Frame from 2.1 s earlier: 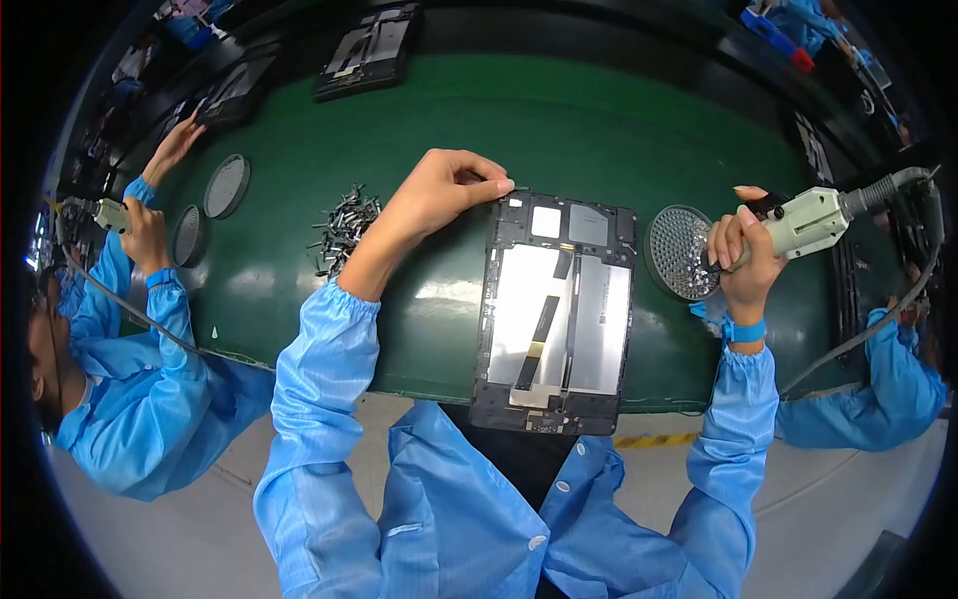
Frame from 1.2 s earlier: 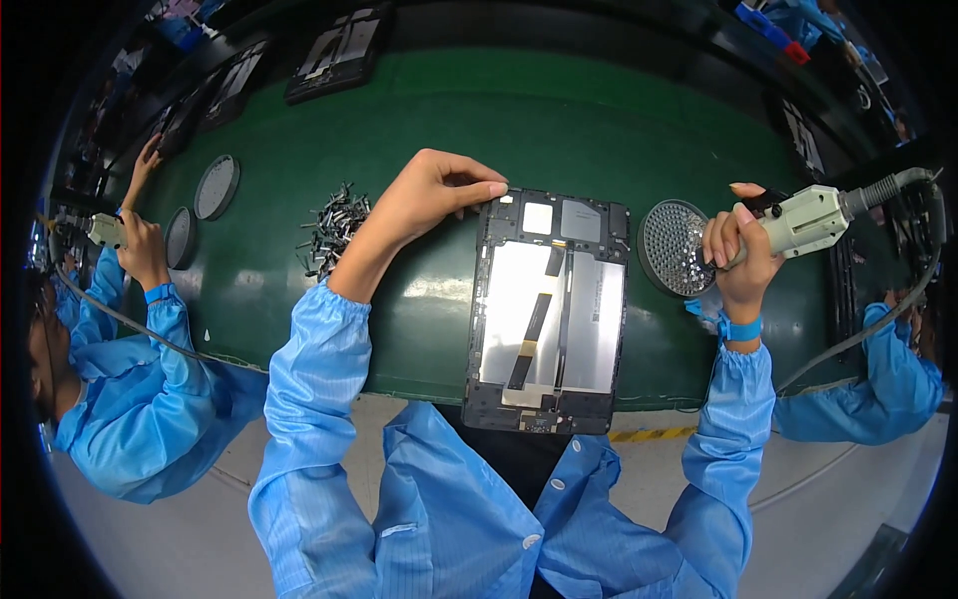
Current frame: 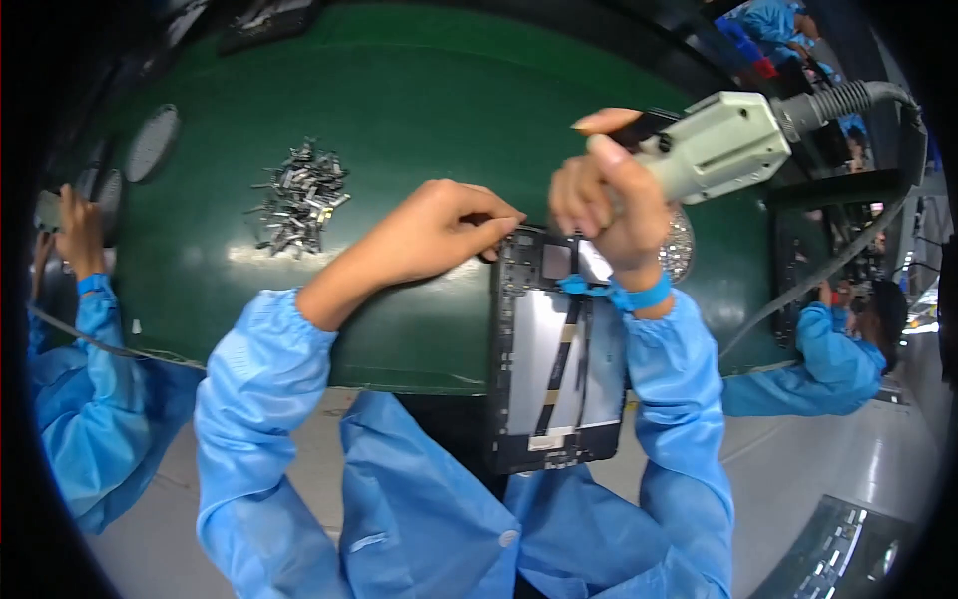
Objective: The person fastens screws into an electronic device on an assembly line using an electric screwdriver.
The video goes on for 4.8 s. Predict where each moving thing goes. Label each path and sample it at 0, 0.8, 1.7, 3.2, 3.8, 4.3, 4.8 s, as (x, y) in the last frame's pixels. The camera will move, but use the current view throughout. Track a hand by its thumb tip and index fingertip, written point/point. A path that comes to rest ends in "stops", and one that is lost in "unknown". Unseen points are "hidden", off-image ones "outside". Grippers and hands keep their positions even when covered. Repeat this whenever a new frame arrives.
pale green electric screwdriver: (711, 150) (664, 145) (651, 133) (804, 227) (758, 224) stops
open black tablet with silver panels: (560, 347) (587, 360) (586, 364) (452, 66) (391, 16) stops
left hand: (515, 227)/(518, 224) (522, 224)/(521, 227) (519, 224)/(523, 227) (498, 137)/(491, 86) (514, 107)/(514, 71) (502, 172)/(511, 141) (505, 178)/(511, 148)
right hand: (619, 146)/(596, 127) (592, 139)/(546, 120) (564, 125)/(551, 173) (763, 200)/(757, 182) (710, 211)/(700, 196) (702, 213)/(689, 200) (696, 211)/(687, 209)

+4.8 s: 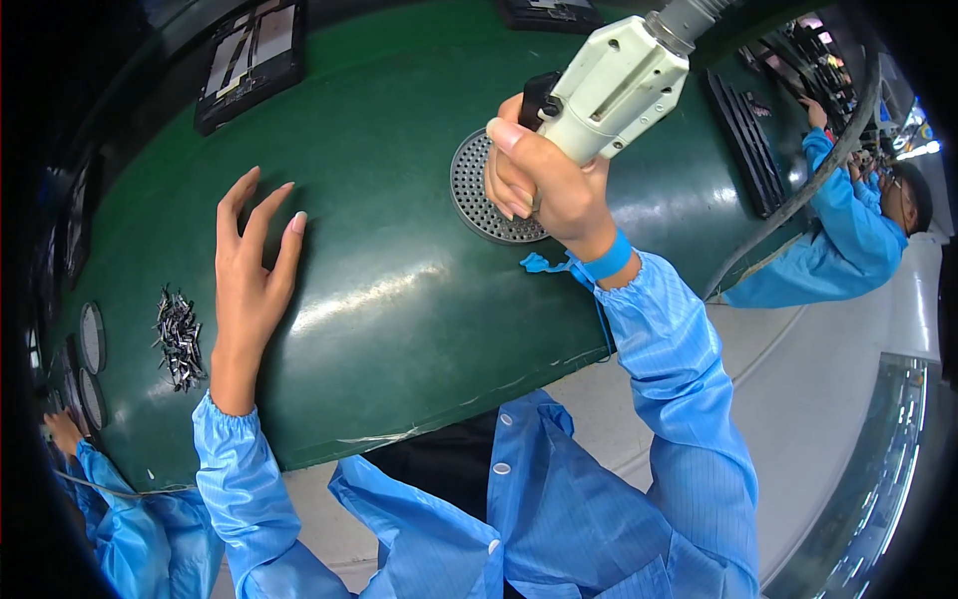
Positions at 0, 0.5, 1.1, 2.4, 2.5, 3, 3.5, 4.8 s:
pale green electric screwdriver: (611, 94) (606, 87) (631, 81) (649, 89) (645, 94) (651, 90) (651, 84) (626, 93)
open black tablet with silver panels: (551, 9) (551, 9) (551, 9) (344, 283) (365, 317) (387, 317) (387, 317) (381, 329)
small thin metal bracket: hidden hidden hidden hidden hidden (178, 387) (168, 393) (270, 225)
left hand: (299, 222)/(289, 189) (276, 216)/(274, 194) (453, 41)/(430, 35) (314, 357)/(310, 343) (338, 410)/(319, 386) (179, 390)/(171, 396) (158, 397)/(163, 404) (259, 235)/(265, 220)
right hand: (502, 126)/(490, 130) (502, 113)/(473, 81) (532, 103)/(502, 73) (568, 96)/(534, 68) (575, 93)/(536, 65) (580, 91)/(542, 64) (577, 88)/(537, 63) (546, 104)/(517, 80)

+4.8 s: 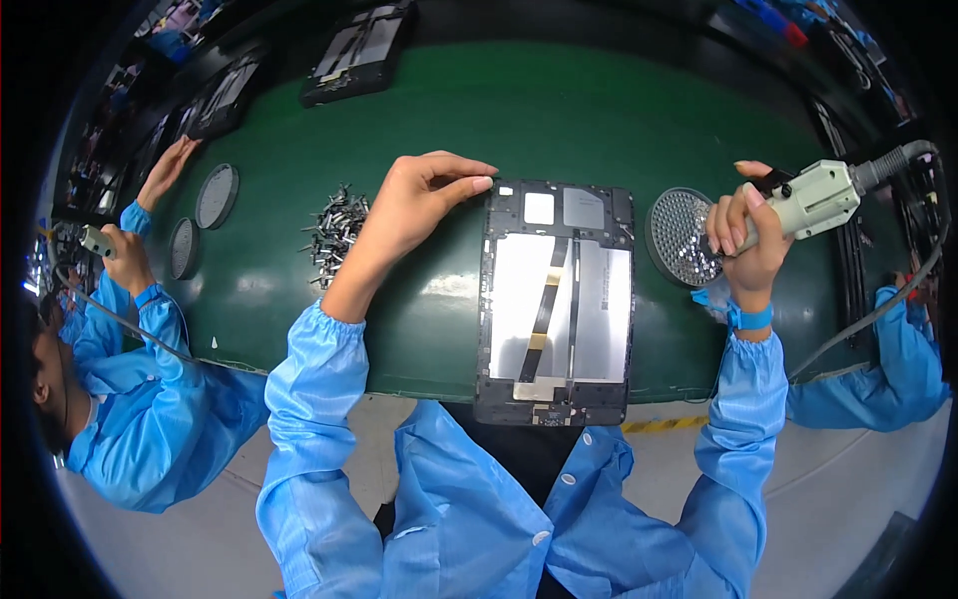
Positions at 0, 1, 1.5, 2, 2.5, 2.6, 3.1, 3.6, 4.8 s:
pale green electric screwdriver: (805, 205) (813, 201) (824, 215) (827, 217) (827, 205) (824, 204) (827, 200) (828, 193) (728, 134)
open black tablet with silver panels: (557, 302) (558, 314) (622, 368) (682, 381) (685, 375) (684, 376) (681, 376) (682, 377) (718, 408)
small thin metal bracket: (497, 178) (500, 186) (575, 239) hidden hidden hidden hidden hidden hidden
left hand: (486, 182)/(490, 172) (493, 195)/(497, 190) (564, 246)/(566, 237) (651, 255)/(645, 243) (658, 242)/(647, 236) (658, 242)/(646, 235) (658, 237)/(643, 233) (662, 235)/(643, 233) (610, 242)/(602, 229)
right hand: (755, 190)/(739, 160) (757, 188)/(740, 160) (744, 190)/(703, 156) (740, 193)/(713, 169) (750, 180)/(707, 152) (753, 178)/(708, 149) (756, 173)/(706, 147) (740, 169)/(707, 135) (668, 191)/(664, 180)

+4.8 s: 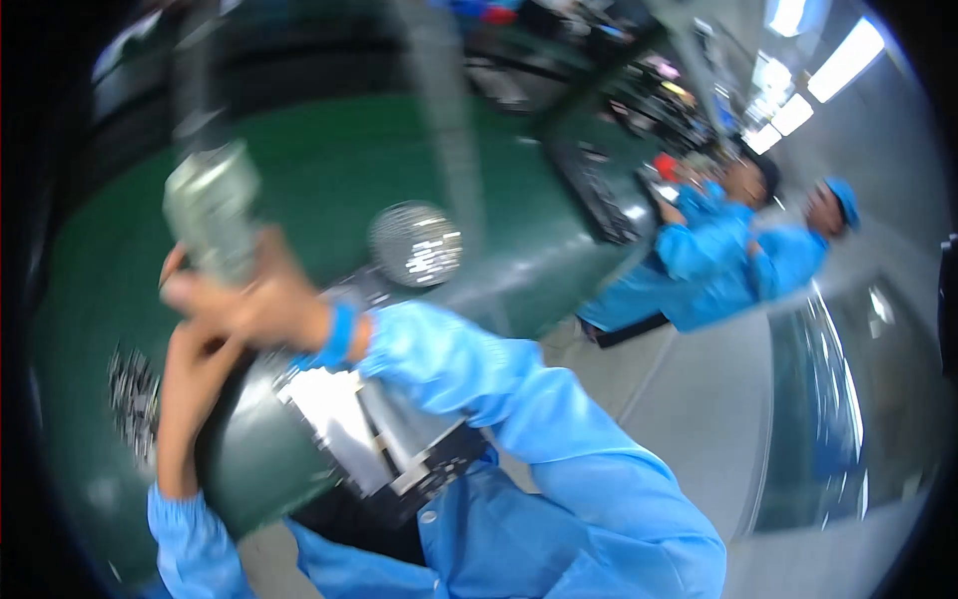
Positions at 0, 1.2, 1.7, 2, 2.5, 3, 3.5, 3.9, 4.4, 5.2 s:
pale green electric screwdriver: (214, 217) (531, 143) (509, 169) (499, 178) (504, 179) (505, 184) (509, 181) (525, 171) stops
open black tablet with silver panels: (374, 412) (280, 166) (253, 131) (263, 155) stops
round perforated screw tray: (416, 244) (416, 244) (416, 244) (416, 244) (416, 244) (416, 244) (416, 244) (431, 260) (429, 276) (427, 276)
left hand: (242, 339)/(241, 332) (239, 248)/(235, 207) (234, 184)/(225, 158) (282, 274)/(275, 239) (292, 307)/(289, 284) (298, 307)/(295, 287) (307, 305)/(305, 285) (415, 340)/(419, 291) (406, 352)/(406, 295) (414, 335)/(408, 277)
right hand: (182, 291)/(190, 283) (463, 168)/(453, 160) (448, 193)/(433, 182) (439, 206)/(421, 200) (440, 205)/(426, 202) (442, 207)/(432, 204) (447, 203)/(432, 193) (471, 186)/(451, 173) (459, 194)/(444, 183) (466, 196)/(447, 184)

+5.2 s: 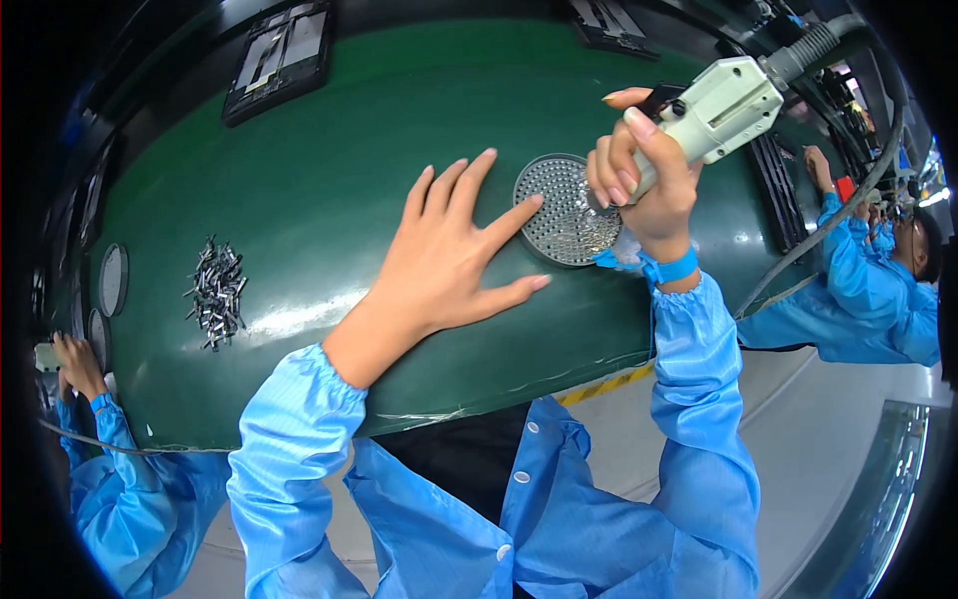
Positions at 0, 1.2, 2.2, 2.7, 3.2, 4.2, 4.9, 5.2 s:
pale green electric screwdriver: (716, 115) (665, 132) (694, 129) (706, 129) (699, 124) (700, 119) (710, 123) (715, 125)
open black tablet with silver panels: (609, 24) (609, 24) (469, 25) (447, 302) (452, 300) (452, 300) (455, 298) (463, 295)
small thin metal bracket: hidden hidden hidden hidden (237, 333) (295, 303) (377, 183) (381, 178)
left hand: (531, 275)/(541, 204) (532, 25)/(505, 8) (426, 28)/(414, 49) (404, 389)/(371, 359) (232, 338)/(224, 331) (276, 312)/(269, 302) (371, 188)/(365, 187) (373, 183)/(372, 185)
right hand: (638, 118)/(614, 98) (602, 144)/(598, 126) (616, 134)/(613, 117) (647, 128)/(621, 109) (644, 125)/(620, 101) (641, 124)/(617, 104) unknown

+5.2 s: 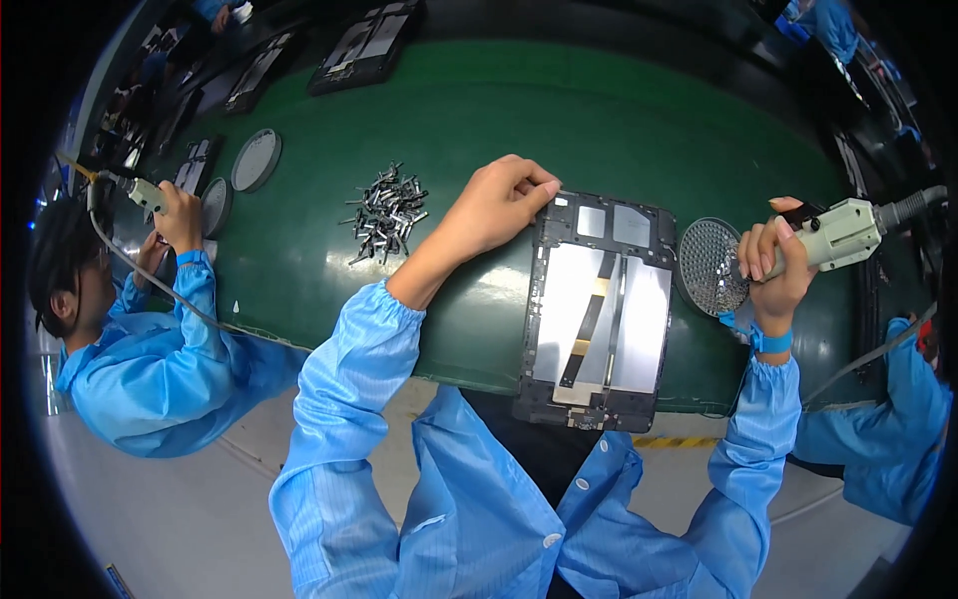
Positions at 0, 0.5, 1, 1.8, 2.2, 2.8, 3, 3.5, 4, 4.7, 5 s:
pale green electric screwdriver: (834, 238) (777, 161) (651, 135) (628, 139) (621, 134) (625, 134) (621, 133) (618, 131) (585, 117) (777, 130) (829, 180)
open black tablet with silver panels: (599, 310) (608, 344) (613, 352) (609, 353) (609, 353) (613, 356) (613, 354) (609, 355) (601, 361) (579, 253) (604, 108)
small thin metal bracket: (561, 187) (562, 224) hidden hidden hidden hidden hidden hidden hidden hidden hidden
left hand: (556, 189)/(551, 190) (556, 228)/(556, 223) (552, 234)/(560, 231) (555, 231)/(560, 230) (553, 234)/(563, 230) (555, 232)/(562, 229) (556, 230)/(564, 228) (549, 232)/(553, 230) (527, 256)/(528, 230) (550, 370)/(538, 298) (568, 173)/(563, 120)
right hand: (784, 222)/(772, 196) (696, 155)/(675, 133) (562, 146)/(551, 142) (563, 150)/(542, 143) (553, 145)/(528, 131) (540, 144)/(547, 161) (540, 143)/(547, 159) (532, 151)/(538, 162) (523, 156)/(529, 132) (712, 133)/(702, 119) (775, 162)/(766, 147)

